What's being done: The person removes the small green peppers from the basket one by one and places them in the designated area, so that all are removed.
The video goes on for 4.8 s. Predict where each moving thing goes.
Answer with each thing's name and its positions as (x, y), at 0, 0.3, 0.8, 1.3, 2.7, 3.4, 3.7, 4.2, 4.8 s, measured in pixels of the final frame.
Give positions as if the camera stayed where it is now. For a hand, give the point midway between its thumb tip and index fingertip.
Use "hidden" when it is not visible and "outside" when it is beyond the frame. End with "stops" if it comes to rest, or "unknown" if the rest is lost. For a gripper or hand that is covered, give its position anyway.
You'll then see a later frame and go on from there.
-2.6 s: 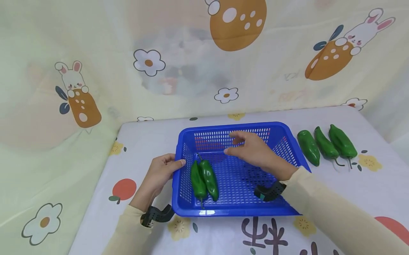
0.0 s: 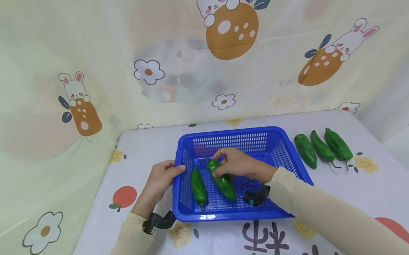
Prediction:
green pepper: (222, 181) (230, 174) (242, 170) (255, 165) (292, 164) (318, 163) (323, 167) (323, 174) (321, 182)
right hand: (220, 167) (228, 161) (240, 154) (254, 150) (293, 144) (318, 144) (324, 148) (323, 156) (321, 164)

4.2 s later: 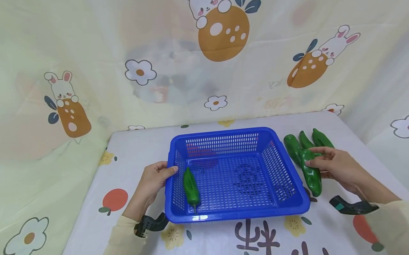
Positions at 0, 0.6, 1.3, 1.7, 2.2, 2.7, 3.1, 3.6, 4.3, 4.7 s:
green pepper: (311, 172) (309, 179) (310, 183) (311, 185) (312, 186) (306, 181) stops
right hand: (311, 155) (309, 162) (309, 167) (309, 168) (312, 169) (312, 161) (292, 145) (239, 152) (204, 167) (196, 175)

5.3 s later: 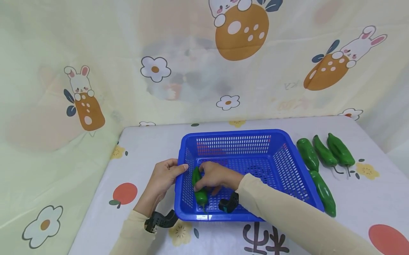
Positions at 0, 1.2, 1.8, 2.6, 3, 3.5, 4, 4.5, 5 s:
green pepper: (199, 188) (212, 175) (226, 167) (248, 161) (261, 158) (275, 158) (288, 158) (302, 160) (316, 162)
right hand: (203, 180) (216, 166) (230, 158) (253, 151) (266, 149) (279, 148) (293, 149) (308, 150) (322, 152)

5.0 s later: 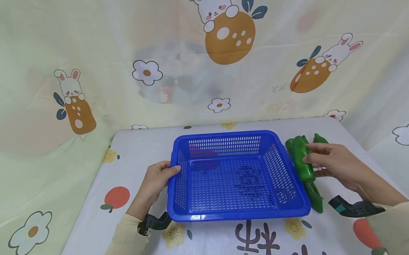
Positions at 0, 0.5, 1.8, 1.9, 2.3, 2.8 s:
green pepper: (302, 160) (309, 162) (324, 178) (324, 180) (322, 183) (322, 184)
right hand: (308, 151) (315, 154) (327, 170) (327, 171) (326, 175) (326, 176)

